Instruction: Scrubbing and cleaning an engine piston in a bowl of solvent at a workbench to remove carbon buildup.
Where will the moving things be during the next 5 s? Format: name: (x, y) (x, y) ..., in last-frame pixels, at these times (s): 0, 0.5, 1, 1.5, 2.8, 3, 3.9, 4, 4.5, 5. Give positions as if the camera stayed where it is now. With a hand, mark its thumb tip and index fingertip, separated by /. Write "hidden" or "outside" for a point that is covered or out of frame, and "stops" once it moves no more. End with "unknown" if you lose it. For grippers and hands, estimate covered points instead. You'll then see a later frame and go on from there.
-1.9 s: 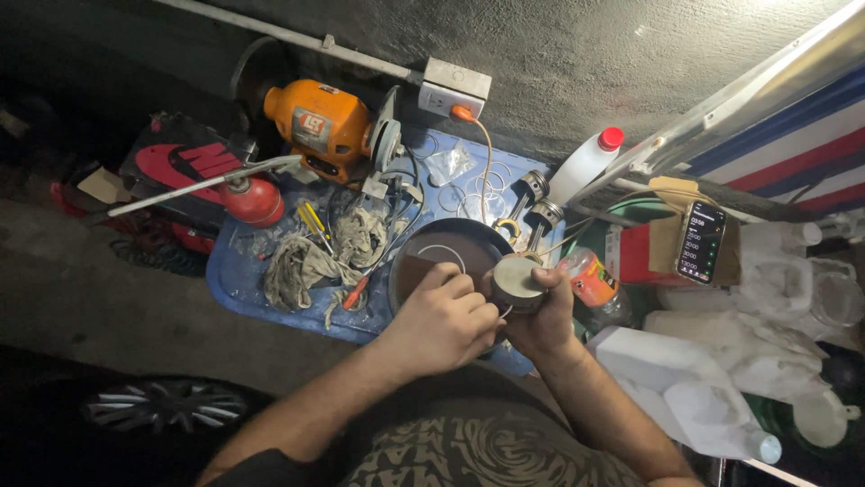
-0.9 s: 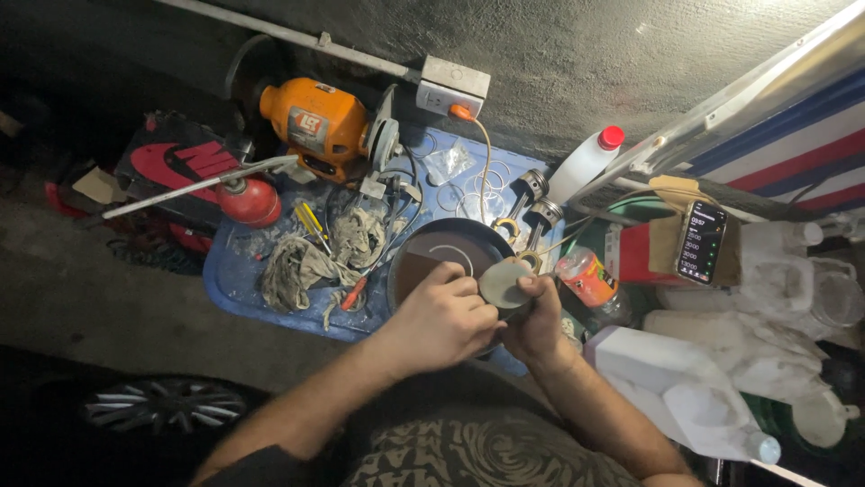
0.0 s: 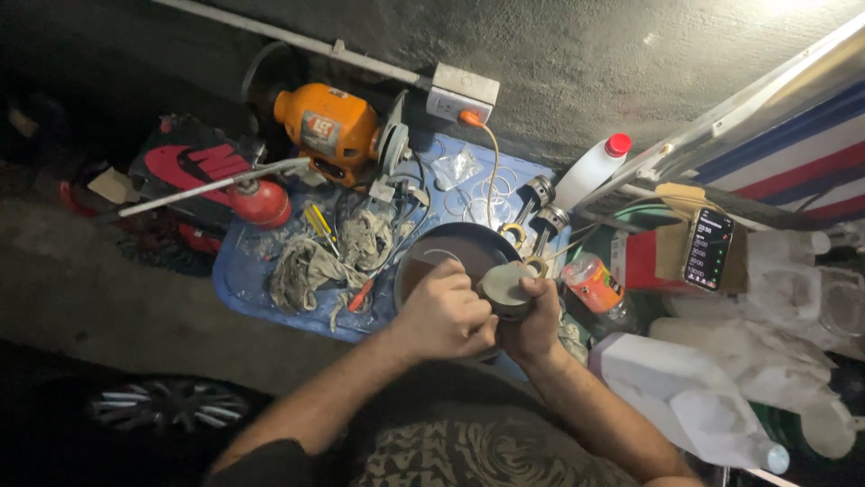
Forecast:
piston with connecting rod: (508, 289) (517, 294) (471, 299) (475, 300) (465, 300) (468, 300) (471, 297) (470, 298) (471, 293) (469, 291)
left hand: (499, 320)/(472, 323) (376, 261)/(374, 273) (395, 232)/(391, 233) (412, 224)/(402, 225) (439, 303)/(450, 290) (440, 311)/(456, 293) (448, 300)/(462, 285) (443, 304)/(456, 288) (445, 303)/(460, 286) (431, 315)/(451, 294)
right hand: (524, 280)/(510, 284) (538, 259)/(512, 272) (478, 278)/(460, 288) (474, 286)/(456, 314) (462, 312)/(480, 318) (461, 312)/(481, 321) (460, 305)/(479, 318) (461, 307)/(480, 318) (459, 302)/(478, 317) (463, 296)/(477, 316)

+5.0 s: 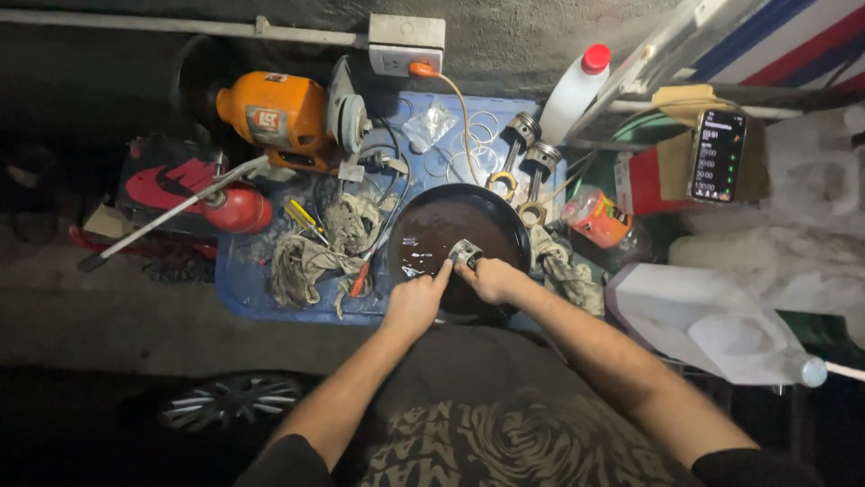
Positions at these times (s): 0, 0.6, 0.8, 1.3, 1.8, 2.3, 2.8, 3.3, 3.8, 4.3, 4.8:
left hand: (432, 288)/(448, 263) (432, 294)/(447, 268) (439, 278)/(455, 254) (436, 289)/(450, 264) (440, 287)/(454, 265) (451, 277)/(461, 257) (449, 275)/(459, 256) (442, 288)/(453, 264) (440, 288)/(454, 263) (448, 274)/(460, 253) (446, 279)/(458, 259)
right hand: (460, 264)/(480, 279) (460, 259)/(479, 278) (468, 249)/(487, 268) (463, 264)/(480, 291) (458, 267)/(474, 290) stops

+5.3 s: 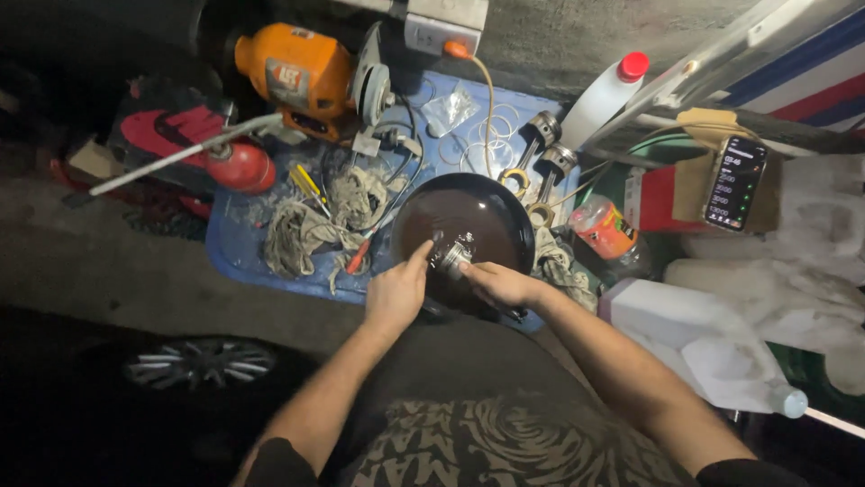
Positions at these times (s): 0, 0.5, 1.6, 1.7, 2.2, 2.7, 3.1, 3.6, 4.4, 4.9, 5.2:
piston with connecting rod: (458, 261) (460, 268) (472, 259) (476, 259) (484, 260) (485, 263) (467, 252) (464, 240) (462, 233) stops
small cleaning brush: (435, 246) (439, 245) (438, 234) (443, 231) (450, 227) (441, 225) (426, 235) (421, 225) (435, 223) stops
left hand: (421, 269)/(430, 242) (428, 263)/(425, 255) (439, 259)/(432, 249) (447, 262)/(439, 248) (466, 265)/(454, 244) (466, 255)/(443, 248) (449, 254)/(432, 255) (432, 256)/(418, 234) (456, 276)/(447, 278) (457, 289)/(436, 261) (452, 265)/(441, 264)
right hand: (459, 264)/(472, 294) (463, 265)/(476, 297) (494, 249)/(485, 288) (497, 248)/(491, 285) (509, 246)/(502, 286) (497, 238)/(481, 298) (478, 276)/(484, 262) (474, 263)/(488, 250) (453, 252)/(459, 256) (462, 250)/(467, 252) (459, 248)/(463, 251)

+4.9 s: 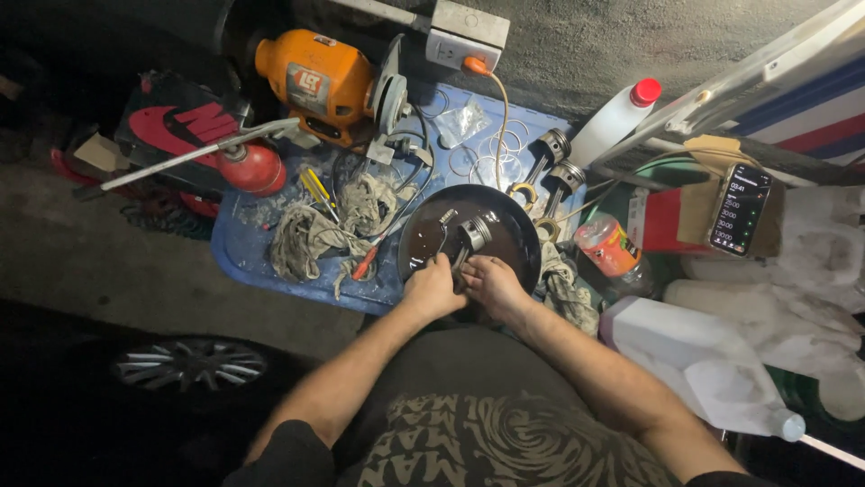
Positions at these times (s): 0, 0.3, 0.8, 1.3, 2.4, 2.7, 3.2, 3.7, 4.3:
piston with connecting rod: (472, 241) (471, 237) (466, 238) (474, 234) (472, 249) (479, 246) (498, 251) (494, 255) (479, 257)
left hand: (463, 297)/(443, 268) (460, 273)/(447, 271) (456, 272)/(454, 272) (455, 289)/(447, 269) (463, 285)/(458, 280) (466, 285)/(465, 277) (463, 285)/(466, 268) (452, 279)/(455, 263) (479, 294)/(468, 282)
right hand: (469, 258)/(473, 261) (466, 256)/(469, 259) (457, 254)/(459, 264) (461, 248)/(465, 262) (528, 221)/(489, 239) (521, 219)/(487, 234) (500, 273)/(502, 222) (501, 281)/(495, 225) (479, 262)/(487, 230)

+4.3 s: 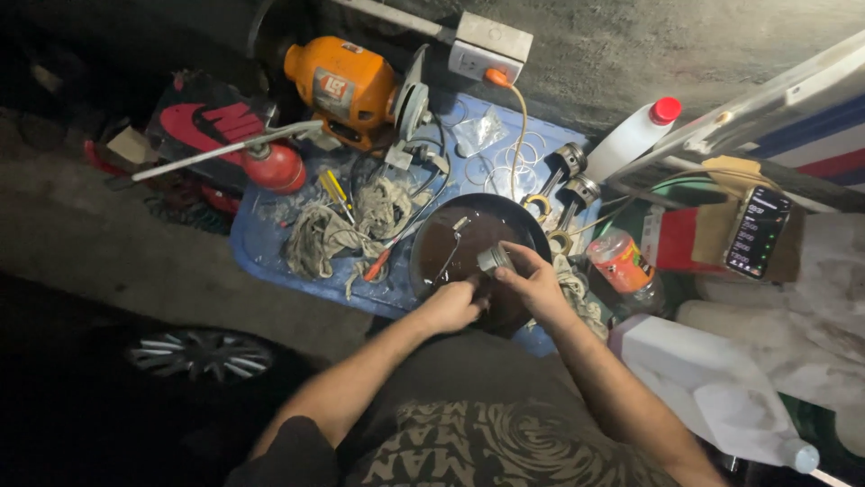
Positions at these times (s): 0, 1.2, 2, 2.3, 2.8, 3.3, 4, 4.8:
piston with connecting rod: (491, 266) (491, 289) (497, 287) (501, 287) (504, 280) (495, 278) (499, 283) (499, 299)
thin metal piston ring: hidden hidden hidden hidden hidden hidden (483, 148) (502, 229)
left hand: (489, 304)/(479, 291) (485, 178)/(479, 179) (470, 151)/(470, 153) (501, 147)/(502, 151) (502, 155)/(503, 145) (507, 161)/(498, 154) (493, 139)/(489, 139) (498, 187)/(499, 222)
right hand: (491, 271)/(500, 241) (488, 303)/(493, 265) (496, 303)/(503, 265) (496, 303)/(502, 264) (499, 288)/(521, 255) (497, 281)/(519, 254) (502, 270)/(516, 243) (491, 256)/(539, 209)

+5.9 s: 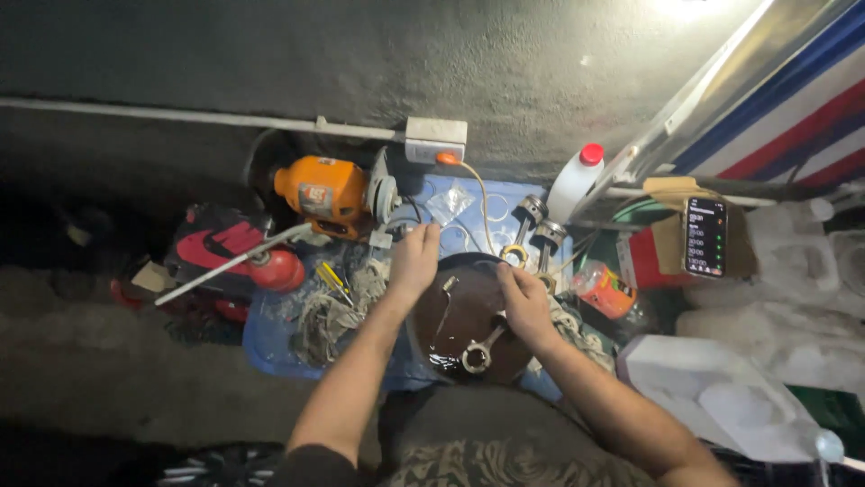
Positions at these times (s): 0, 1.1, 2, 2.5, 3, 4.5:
piston with connecting rod: (488, 342) (488, 342) (489, 324) (497, 308) (484, 314) (477, 322)
thin metal piston ring: hidden (475, 298) (457, 302) (458, 314) (468, 303) (470, 315)
left hand: (434, 225)/(438, 236) (485, 292)/(489, 287) (458, 283)/(466, 293) (470, 336)/(457, 321) (470, 306)/(466, 308) (470, 330)/(463, 326)
right hand: (501, 265)/(498, 289) (488, 292)/(481, 320) (495, 332)/(505, 307) (490, 322)/(488, 282) (477, 335)/(466, 289) (462, 346)/(465, 300)

